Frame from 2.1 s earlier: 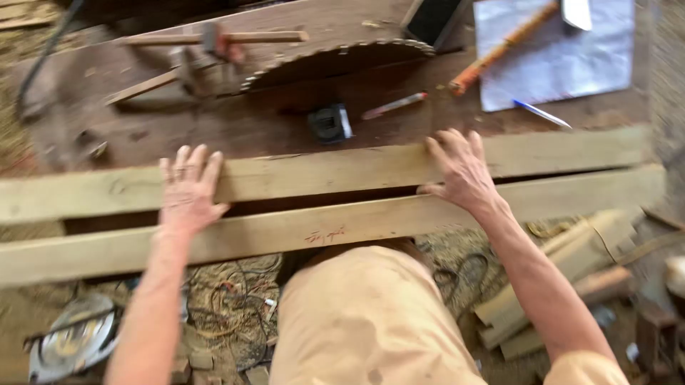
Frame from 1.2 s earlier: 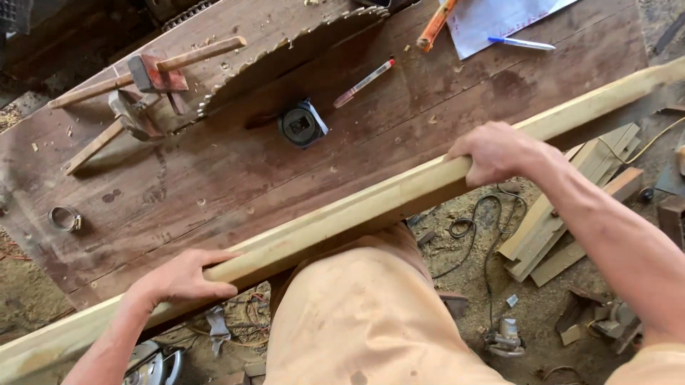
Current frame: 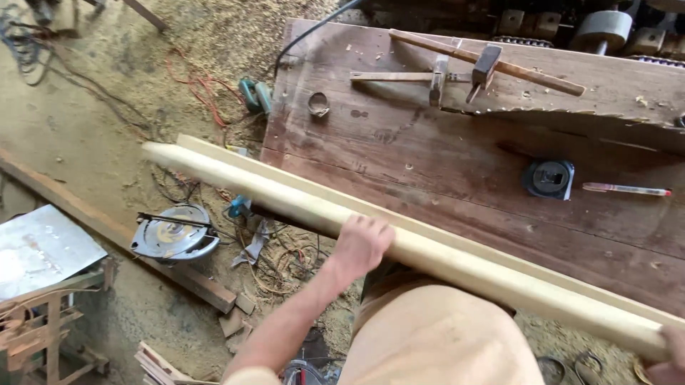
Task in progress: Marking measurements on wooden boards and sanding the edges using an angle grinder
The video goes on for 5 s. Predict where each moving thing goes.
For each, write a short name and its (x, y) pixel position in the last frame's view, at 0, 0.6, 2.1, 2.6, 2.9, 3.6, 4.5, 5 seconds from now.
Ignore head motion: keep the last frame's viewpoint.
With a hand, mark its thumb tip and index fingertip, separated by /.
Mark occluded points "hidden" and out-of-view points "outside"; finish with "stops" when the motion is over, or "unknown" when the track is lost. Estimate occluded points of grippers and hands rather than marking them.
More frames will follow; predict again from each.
long pale wooden board with a knot: (428, 255) (458, 280) (442, 238) stops
red and white marker pen: (627, 189) (627, 189) (523, 310) (531, 352) (502, 307) (502, 294) (513, 306) (509, 302)
small translucent marker cap: (595, 186) (595, 186) (474, 288) (396, 216) (358, 181) (358, 176) stops
left hand: (377, 233)/(385, 230) (382, 245)/(416, 242) (490, 318)/(490, 308) (392, 319)/(373, 326) (361, 200)/(357, 205) (363, 196)/(359, 192) stops

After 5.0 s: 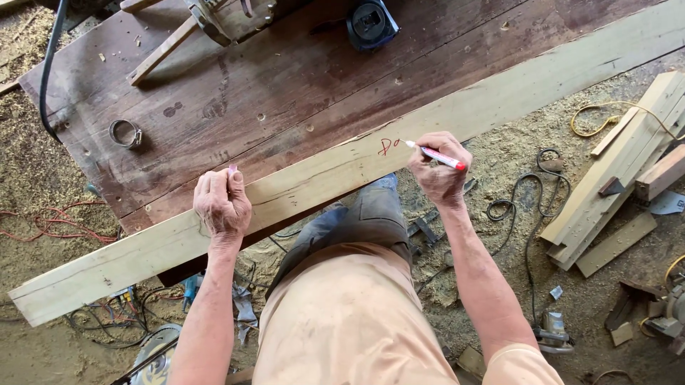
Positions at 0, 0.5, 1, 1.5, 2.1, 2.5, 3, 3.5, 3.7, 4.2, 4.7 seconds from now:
red and white marker pen: (438, 156) (441, 154) (435, 155) (455, 134) (442, 150) (442, 150) (456, 146) (422, 220) (420, 222) (428, 216) (543, 122)
small translucent marker cap: (232, 169) (232, 169) (233, 169) (232, 170) (232, 169) (232, 169) (229, 172) (368, 215) (378, 219) (382, 216) hidden
left hand: (235, 174)/(233, 178) (235, 173)/(234, 178) (235, 174)/(234, 177) (233, 174)/(233, 177) (234, 173)/(234, 178) (234, 173)/(233, 177) (235, 178)/(238, 179) (366, 219)/(372, 207) (376, 223)/(380, 213) (380, 222)/(386, 211) (374, 139)/(380, 147)
right hand: (417, 147)/(418, 146) (423, 143)/(425, 143) (413, 144)/(416, 144) (440, 122)/(437, 124) (419, 140)/(423, 140) (419, 140)/(422, 140) (440, 131)/(437, 134) (397, 212)/(398, 208) (395, 218)/(398, 214) (414, 213)/(396, 213) (516, 123)/(497, 123)

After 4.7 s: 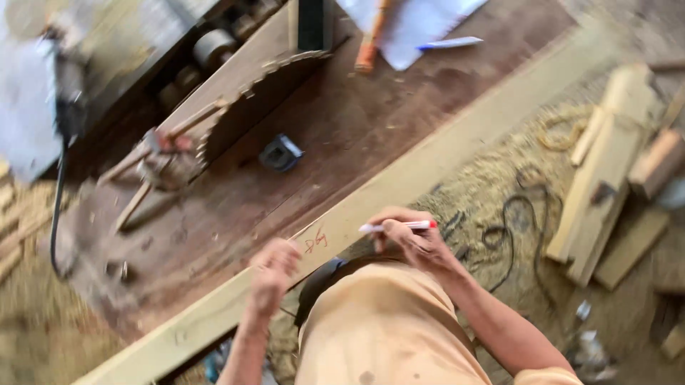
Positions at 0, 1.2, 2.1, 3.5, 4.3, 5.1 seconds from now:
red and white marker pen: (400, 226) (315, 270) (326, 268) (337, 256) (341, 265) (303, 318)
small translucent marker cap: hidden (234, 257) (232, 258) (230, 257) (280, 277) (280, 323)
left hand: (287, 251)/(297, 254) (230, 259)/(231, 265) (229, 259)/(231, 265) (229, 260)/(234, 265) (278, 279)/(281, 273) (273, 326)/(272, 326)
right hand: (377, 231)/(366, 232) (287, 270)/(284, 269) (296, 266)/(293, 264) (309, 255)/(305, 254) (308, 271)/(309, 268) (301, 312)/(298, 313)

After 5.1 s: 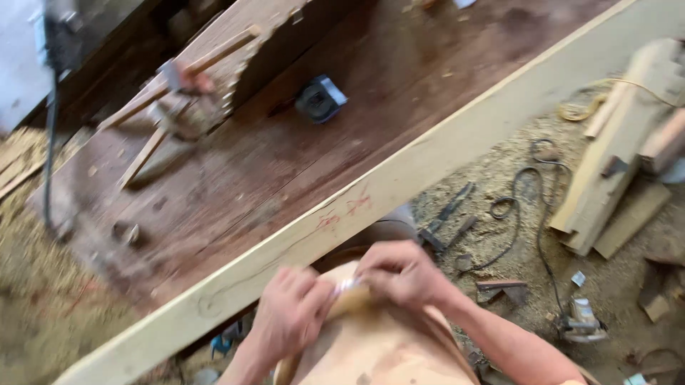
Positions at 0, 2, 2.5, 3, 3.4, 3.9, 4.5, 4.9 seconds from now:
long pale wooden board with a knot: (359, 203) (566, 57) (592, 42) (492, 114) (483, 126) (369, 185) (354, 199) (346, 201)
red and white marker pen: (349, 284) hidden hidden (320, 140) stops
small translucent marker cap: (336, 290) hidden hidden hidden (298, 146) stops
right hand: (362, 278)/(358, 279) outside outside outside outside unknown

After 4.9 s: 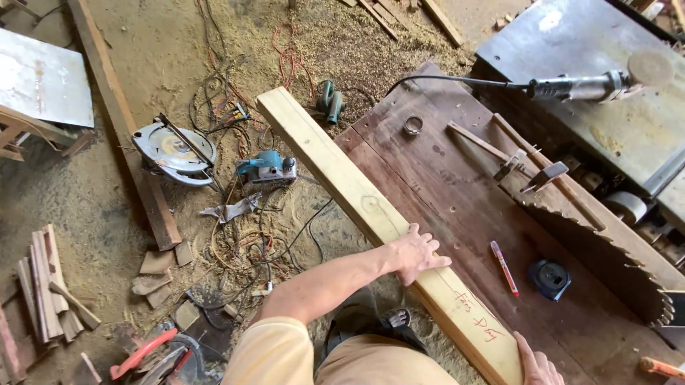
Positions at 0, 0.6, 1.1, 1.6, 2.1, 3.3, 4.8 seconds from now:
long pale wooden board with a knot: (439, 289) (429, 257) (439, 285) (428, 283) (452, 272) (386, 199) (561, 343)
long pale wooden board: hidden (409, 271) (418, 276) (428, 281) (437, 286) (375, 208) (551, 354)
left hand: (410, 278)/(447, 261) (421, 275)/(448, 258) (407, 299)/(459, 260) (411, 257)/(434, 263) (405, 265)/(433, 256) (251, 29)/(269, 36) (488, 318)/(501, 295)

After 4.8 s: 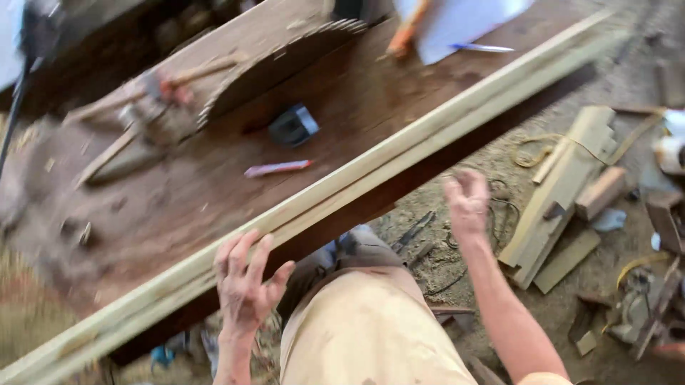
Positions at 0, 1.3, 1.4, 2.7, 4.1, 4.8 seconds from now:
long pale wooden board with a knot: (332, 182) (559, 36) (468, 99) (465, 103) (552, 44) (532, 56)
long pale wooden board: (340, 197) (568, 50) (479, 115) (477, 118) (563, 57) (544, 70)
left hand: (290, 264)/(270, 238) (473, 117)/(464, 81) (471, 121)/(462, 83) (478, 125)/(456, 94) (474, 128)/(459, 95) (496, 120)/(475, 85)
right hand: (448, 181)/(456, 169) outside outside outside outside (620, 12)/(602, 10)

